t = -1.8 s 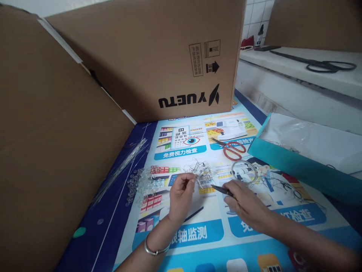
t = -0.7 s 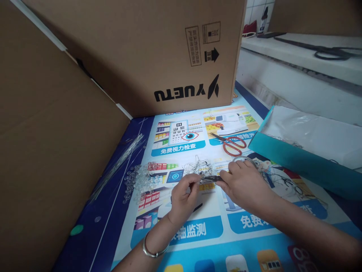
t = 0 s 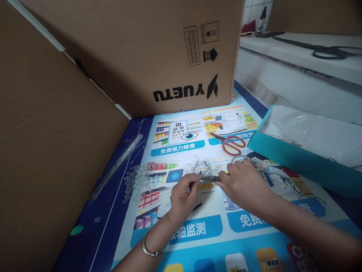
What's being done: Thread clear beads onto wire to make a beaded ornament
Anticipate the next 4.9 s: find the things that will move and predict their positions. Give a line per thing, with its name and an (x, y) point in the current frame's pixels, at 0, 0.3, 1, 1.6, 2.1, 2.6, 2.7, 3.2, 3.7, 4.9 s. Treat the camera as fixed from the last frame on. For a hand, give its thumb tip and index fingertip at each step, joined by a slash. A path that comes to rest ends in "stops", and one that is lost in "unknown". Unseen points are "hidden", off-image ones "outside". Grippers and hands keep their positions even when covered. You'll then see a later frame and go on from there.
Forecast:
yellow-handled pliers: (214, 179) (215, 179) (215, 179) (216, 177) (228, 196) stops
clear bead and wire ornament: (201, 177) (201, 177) (201, 176) (200, 175) (202, 175) (196, 173) (195, 172) (194, 171) (189, 169) (209, 190)
right hand: (219, 182)/(225, 179) (219, 182)/(225, 180) (220, 181)/(226, 178) (220, 179)/(226, 176) (230, 200)/(230, 190) (265, 191)/(270, 194) (269, 203)/(272, 204) (271, 212)/(263, 212) (253, 203)/(258, 212) (216, 192)/(217, 197)

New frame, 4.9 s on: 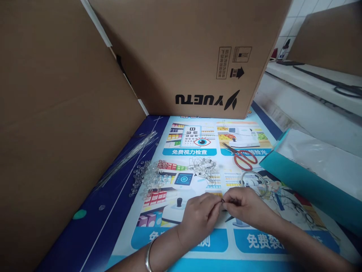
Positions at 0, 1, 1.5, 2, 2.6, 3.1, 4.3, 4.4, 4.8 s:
clear bead and wire ornament: (221, 201) (213, 197) (214, 196) (216, 178) (214, 185) (213, 187) (208, 189) stops
short black cord loop: (224, 201) (223, 207) (226, 210) (228, 189) (224, 186) (222, 190) (223, 192) (223, 193) (226, 185)
left hand: (218, 206)/(225, 203) (210, 199)/(213, 204) (210, 193)/(211, 195) (208, 184)/(210, 174) (218, 203)/(224, 186) (220, 210)/(223, 197) (204, 194)/(204, 178) (202, 194)/(204, 178) (199, 194)/(202, 178)
right hand: (229, 205)/(228, 211) (230, 211)/(227, 216) (225, 210)/(210, 205) (228, 183)/(218, 182) (223, 183)/(220, 191) (222, 186)/(221, 196) (224, 191)/(221, 200) (224, 192)/(222, 201) (228, 186)/(222, 192)

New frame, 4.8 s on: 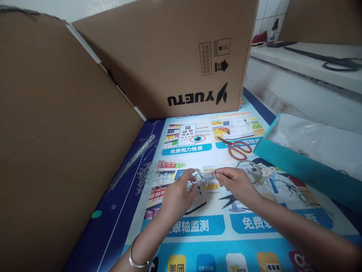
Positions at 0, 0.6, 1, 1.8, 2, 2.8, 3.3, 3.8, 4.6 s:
clear bead and wire ornament: (203, 178) (203, 180) (204, 183) (206, 177) (207, 177) (206, 180) (208, 181) stops
short black cord loop: (216, 175) (211, 185) (211, 186) (215, 184) (217, 177) (210, 173) (213, 174) (215, 176) (217, 174)
left hand: (194, 185)/(195, 171) (194, 187)/(196, 175) (194, 190)/(199, 172) (197, 185)/(198, 173) (197, 185)/(200, 173) (204, 188)/(204, 175) (203, 188)/(205, 188) (202, 190)/(205, 189) (202, 190)/(204, 187)
right hand: (217, 175)/(213, 181) (216, 185)/(218, 193) (216, 188)/(216, 193) (218, 184)/(221, 192) (219, 177)/(221, 184) (210, 174)/(210, 177) (213, 173)/(213, 176) (215, 176)/(215, 178) (217, 175)/(216, 177)

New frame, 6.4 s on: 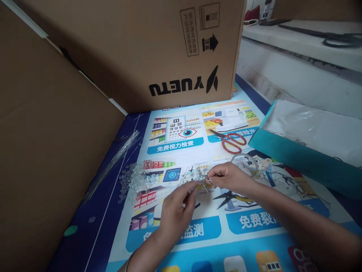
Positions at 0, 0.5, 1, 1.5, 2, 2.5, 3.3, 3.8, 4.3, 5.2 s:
clear bead and wire ornament: (201, 181) (199, 180) (200, 181) (198, 181) (197, 183) (198, 183) (196, 182) stops
short black cord loop: (208, 179) (203, 186) (210, 175) (207, 182) (205, 187) (203, 188) (206, 183) (208, 181) (210, 178) (212, 176)
left hand: (193, 194)/(197, 183) (194, 198)/(202, 188) (194, 195)/(194, 184) (191, 192)/(192, 185) (192, 193)/(193, 186) (195, 194)/(198, 189) (189, 191)/(184, 181) (184, 186)/(182, 181) (180, 183)/(179, 180) (176, 184)/(178, 172)
right hand: (211, 179)/(210, 183) (207, 189)/(204, 191) (213, 174)/(210, 179) (209, 182)/(212, 191) (207, 188)/(205, 190) (206, 190)/(204, 192) (208, 187)/(208, 187) (209, 184)/(208, 185) (211, 180)/(211, 181) (212, 177)/(213, 177)

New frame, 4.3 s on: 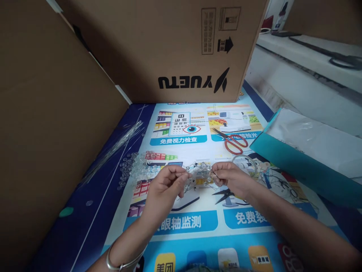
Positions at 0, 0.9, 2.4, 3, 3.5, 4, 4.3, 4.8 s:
clear bead and wire ornament: (200, 175) (199, 177) (202, 168) (205, 170) stops
short black cord loop: (214, 174) (216, 172) (218, 168) (217, 167) (214, 171) (211, 174) stops
left hand: (186, 175)/(184, 172) (184, 174)/(185, 163) (188, 160)/(191, 153) (195, 169)/(196, 158) (197, 173)/(199, 163) (202, 170)/(197, 164) (203, 171)/(198, 165) (202, 173)/(199, 167)
right hand: (214, 175)/(214, 177) (215, 172)/(217, 173) (217, 168)/(218, 170) (216, 168)/(217, 171) (215, 173)/(215, 174) (212, 178)/(213, 179) (212, 179)/(212, 180) (213, 175)/(207, 174)

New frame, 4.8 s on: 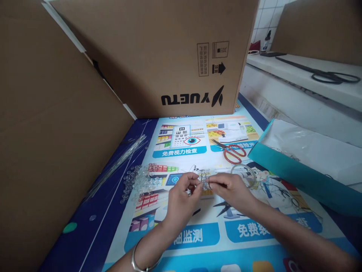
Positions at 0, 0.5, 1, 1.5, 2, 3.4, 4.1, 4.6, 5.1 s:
clear bead and wire ornament: (204, 181) (206, 180) (209, 180) (213, 185) (213, 187) (213, 184) (211, 187) stops
short black cord loop: (210, 183) (213, 180) (219, 176) (223, 176) (224, 179) (222, 178) (220, 180) stops
left hand: (201, 184)/(198, 178) (201, 186)/(200, 179) (202, 193)/(205, 184) (202, 200)/(203, 188) (200, 202)/(202, 189) (209, 201)/(213, 191) (210, 201)/(216, 198) (206, 197)/(209, 199) (206, 194)/(207, 195)
right hand: (212, 185)/(206, 185) (213, 181)/(212, 185) (220, 174)/(220, 178) (223, 174)/(223, 178) (224, 179)/(223, 180) (221, 177)/(221, 180) (219, 181)/(219, 183) (219, 183)/(220, 185) (218, 182)/(220, 185)

